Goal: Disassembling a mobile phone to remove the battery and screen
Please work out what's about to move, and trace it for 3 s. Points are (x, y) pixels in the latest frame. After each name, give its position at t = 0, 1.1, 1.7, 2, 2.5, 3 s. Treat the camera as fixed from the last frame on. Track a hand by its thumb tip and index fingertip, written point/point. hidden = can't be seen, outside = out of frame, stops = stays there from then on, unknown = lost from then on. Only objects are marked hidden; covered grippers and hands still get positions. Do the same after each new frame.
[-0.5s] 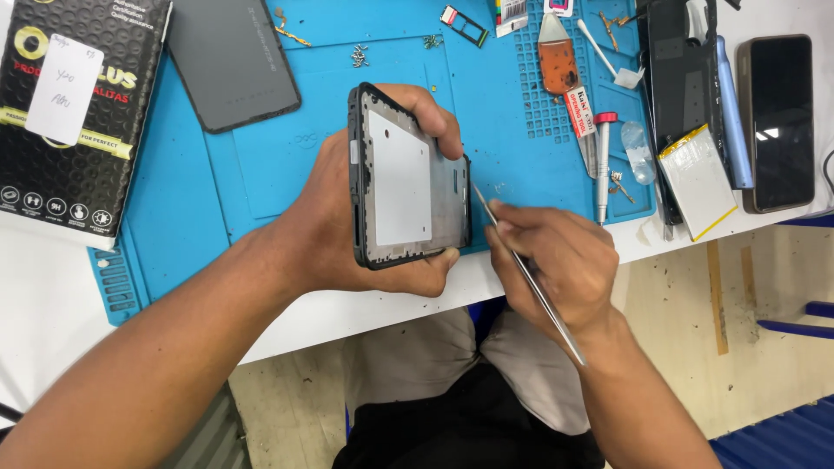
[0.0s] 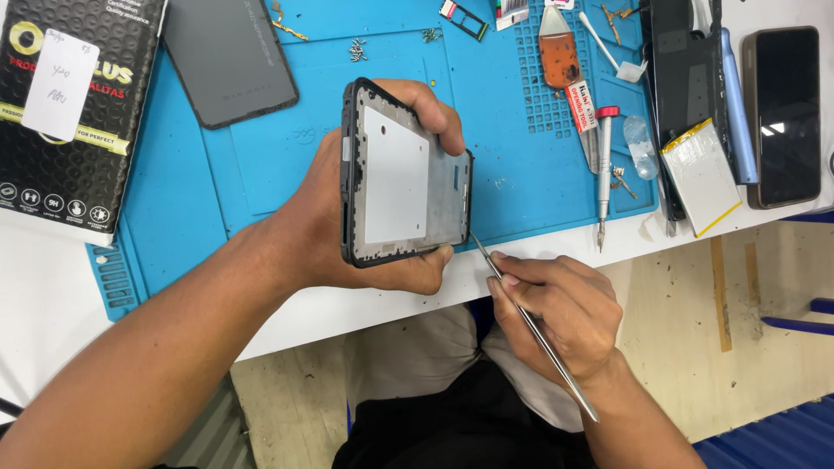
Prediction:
black phone frame with silver plate: (404, 176) (398, 173) (391, 160) (386, 151) (390, 153) (372, 134)
metal tweezers: (536, 330) (540, 273) (524, 246) (546, 257) (522, 250) (604, 280)
left hand: (431, 248)/(441, 136) (433, 254)/(434, 136) (428, 244)/(424, 122) (425, 237)/(420, 114) (426, 237)/(424, 115) (408, 225)/(419, 96)
right hand: (491, 281)/(512, 293) (496, 221)/(514, 235) (491, 200)/(507, 210) (504, 210)/(519, 218) (487, 202)/(504, 213) (554, 227)/(566, 218)

